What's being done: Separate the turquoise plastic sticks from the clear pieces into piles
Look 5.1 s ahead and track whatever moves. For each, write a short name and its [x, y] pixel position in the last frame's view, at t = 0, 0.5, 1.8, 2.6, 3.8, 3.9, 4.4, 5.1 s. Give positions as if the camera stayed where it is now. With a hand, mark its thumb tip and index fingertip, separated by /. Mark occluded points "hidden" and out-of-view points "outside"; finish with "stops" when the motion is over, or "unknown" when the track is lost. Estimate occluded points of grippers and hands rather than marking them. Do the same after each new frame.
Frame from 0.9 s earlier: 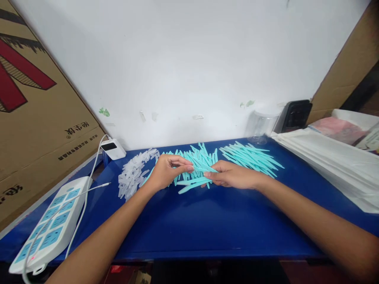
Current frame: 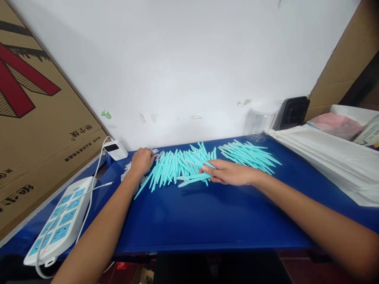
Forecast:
bunch of turquoise plastic sticks: [200, 172] [200, 174] [203, 183] [199, 189] [202, 187] [204, 191] [210, 173] [218, 152]
clear plastic cap: hidden [162, 150] [186, 159] [199, 173] hidden hidden hidden hidden
left hand: [154, 156]/[153, 157] [165, 149]/[162, 150] [184, 160]/[184, 157] [202, 175]/[201, 173] [199, 175]/[214, 164] [201, 181]/[219, 168] [214, 198]/[229, 181] [191, 167]/[190, 147]
right hand: [201, 170]/[208, 176] [202, 166]/[209, 176] [200, 175]/[210, 187] [197, 184]/[208, 190] [192, 204]/[196, 199] [190, 204]/[190, 200] [195, 205]/[185, 201] [209, 159]/[212, 158]

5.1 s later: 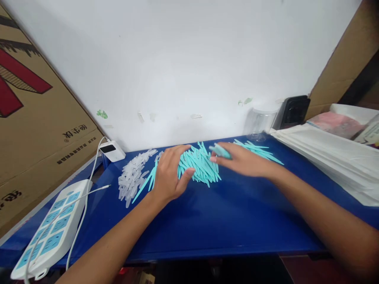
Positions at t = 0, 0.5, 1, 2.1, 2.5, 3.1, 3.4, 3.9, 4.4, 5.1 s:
bunch of turquoise plastic sticks: hidden hidden hidden hidden [219, 168] [214, 156] [214, 153] [218, 142] [211, 146] [210, 146]
left hand: [194, 169]/[192, 147] [181, 153]/[182, 153] [180, 152]/[179, 154] [160, 150]/[156, 151] [161, 150]/[157, 152] [161, 150]/[157, 151] [161, 150]/[156, 152] [147, 151]/[145, 152] [155, 153]/[161, 150] [156, 157]/[152, 157]
right hand: [212, 159]/[214, 159] [239, 146]/[244, 144] [236, 148]/[243, 142] [206, 160]/[219, 158] [216, 167]/[221, 168] [223, 167]/[224, 167] [222, 163]/[224, 164] [223, 146]/[224, 150] [215, 148]/[215, 154] [215, 150]/[220, 156]

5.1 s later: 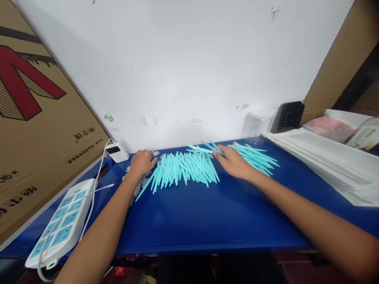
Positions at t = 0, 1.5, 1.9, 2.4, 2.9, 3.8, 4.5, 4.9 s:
bunch of turquoise plastic sticks: [209, 148] [204, 151] [203, 153] [203, 152] [202, 156] [208, 149] [205, 152] [204, 158]
clear plastic cap: hidden [167, 150] [177, 153] [177, 152] [184, 159] hidden hidden hidden
left hand: [158, 158]/[154, 159] [168, 150]/[166, 149] [177, 153]/[176, 152] [176, 153]/[175, 152] [183, 159]/[182, 158] [156, 157]/[161, 155] [157, 157]/[156, 159] [171, 150]/[169, 150]
right hand: [213, 152]/[218, 158] [209, 154]/[215, 161] [207, 155]/[216, 163] [209, 153]/[216, 162] [207, 158]/[215, 166] [212, 152]/[215, 160] [209, 153]/[218, 163] [206, 158]/[210, 166]

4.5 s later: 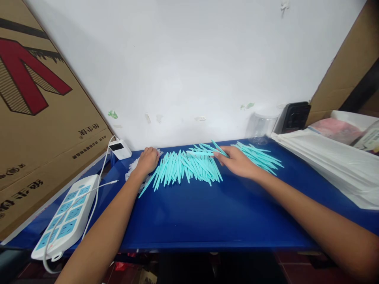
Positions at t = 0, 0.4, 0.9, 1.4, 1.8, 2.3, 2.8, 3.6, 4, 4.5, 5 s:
bunch of turquoise plastic sticks: [209, 151] [209, 157] [205, 163] [204, 170] [206, 164] [208, 162] [206, 167] [206, 179] [206, 182] [205, 180] [209, 154]
clear plastic cap: hidden [173, 150] [186, 154] [197, 163] hidden hidden hidden hidden hidden hidden hidden
clear plastic cap: hidden hidden hidden hidden hidden hidden [170, 155] [194, 162] [202, 169] [202, 166] hidden
left hand: [160, 155]/[159, 156] [175, 148]/[173, 148] [184, 155]/[186, 153] [195, 165]/[196, 163] [169, 153]/[167, 155] [151, 173]/[148, 171] [173, 157]/[172, 157] [194, 163]/[194, 162] [201, 168]/[199, 170] [199, 162]/[201, 164] [186, 150]/[193, 144]
right hand: [213, 152]/[222, 162] [210, 156]/[213, 164] [209, 162]/[208, 170] [207, 169]/[208, 178] [209, 163]/[207, 170] [209, 163]/[211, 172] [210, 162]/[208, 172] [207, 178]/[208, 188] [205, 179]/[205, 189] [203, 174]/[204, 186] [212, 148]/[210, 156]

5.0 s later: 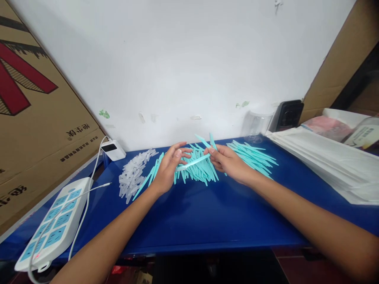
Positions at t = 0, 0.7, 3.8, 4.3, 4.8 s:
bunch of turquoise plastic sticks: [204, 154] [196, 174] hidden hidden hidden
left hand: [181, 150]/[188, 144] [184, 151]/[193, 157] unknown
right hand: [207, 148]/[205, 155] [196, 180]/[198, 188] [222, 158]/[222, 157] [207, 150]/[207, 150] [196, 155]/[199, 151]

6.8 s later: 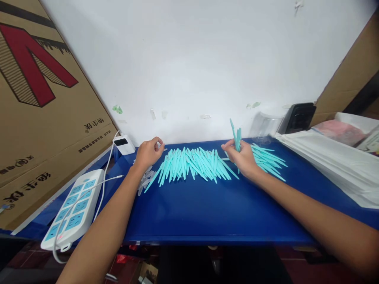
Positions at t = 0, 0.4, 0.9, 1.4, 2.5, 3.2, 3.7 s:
bunch of turquoise plastic sticks: [237, 140] [227, 144] [225, 155] [223, 151] [220, 145] [220, 146] [216, 150]
left hand: [163, 145]/[162, 146] [164, 146]/[163, 147] [165, 146]/[164, 147] [165, 146]/[164, 148] [158, 152]/[157, 154] [184, 149]/[185, 149] [190, 153]/[189, 150]
right hand: [221, 144]/[227, 148] [221, 146]/[222, 158] [221, 166]/[232, 167] [223, 157]/[230, 162] [218, 146]/[226, 156] [218, 151]/[226, 161] [215, 157]/[225, 161]

